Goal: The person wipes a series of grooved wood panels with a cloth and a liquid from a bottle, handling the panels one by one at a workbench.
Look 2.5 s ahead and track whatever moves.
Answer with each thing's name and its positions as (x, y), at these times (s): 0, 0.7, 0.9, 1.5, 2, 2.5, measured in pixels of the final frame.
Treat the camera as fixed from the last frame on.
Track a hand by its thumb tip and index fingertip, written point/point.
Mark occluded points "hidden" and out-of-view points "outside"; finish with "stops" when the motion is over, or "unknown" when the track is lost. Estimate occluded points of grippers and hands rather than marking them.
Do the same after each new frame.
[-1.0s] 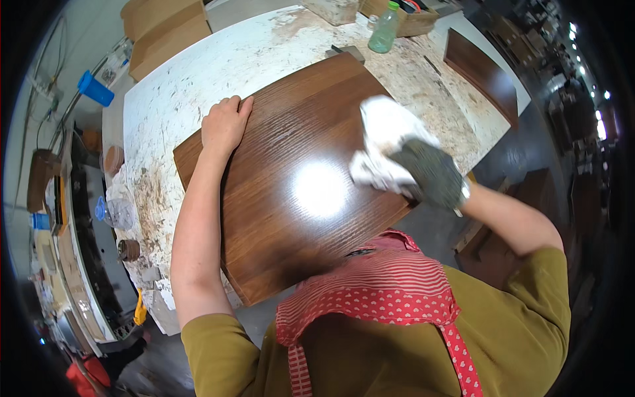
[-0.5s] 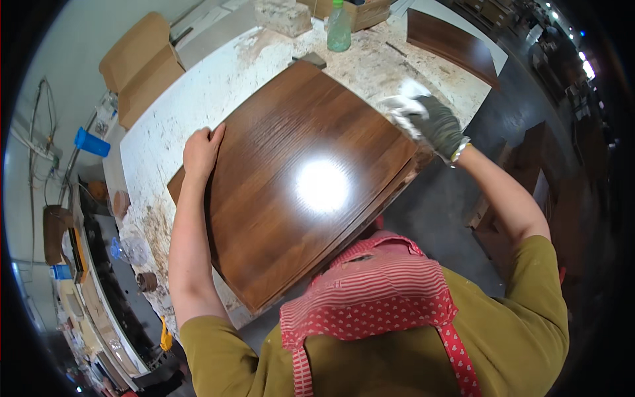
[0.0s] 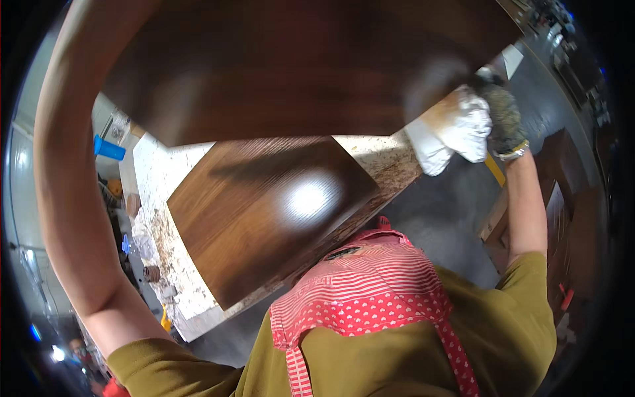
grooved brown wood panel: (298, 55) (416, 73) (411, 98) (406, 105) (387, 94) (295, 179)
white cloth: (454, 131) (478, 70) (479, 61) (496, 112) (460, 148) (372, 220)
left hand: outside (440, 71)/(438, 62) (440, 118)/(446, 108) (440, 112)/(447, 98) (467, 122)/(463, 99) (321, 245)/(325, 223)
right hand: (472, 101)/(469, 88) (496, 61)/(488, 56) (498, 71)/(489, 67) (503, 103)/(492, 99) (445, 115)/(441, 91) (348, 202)/(329, 185)

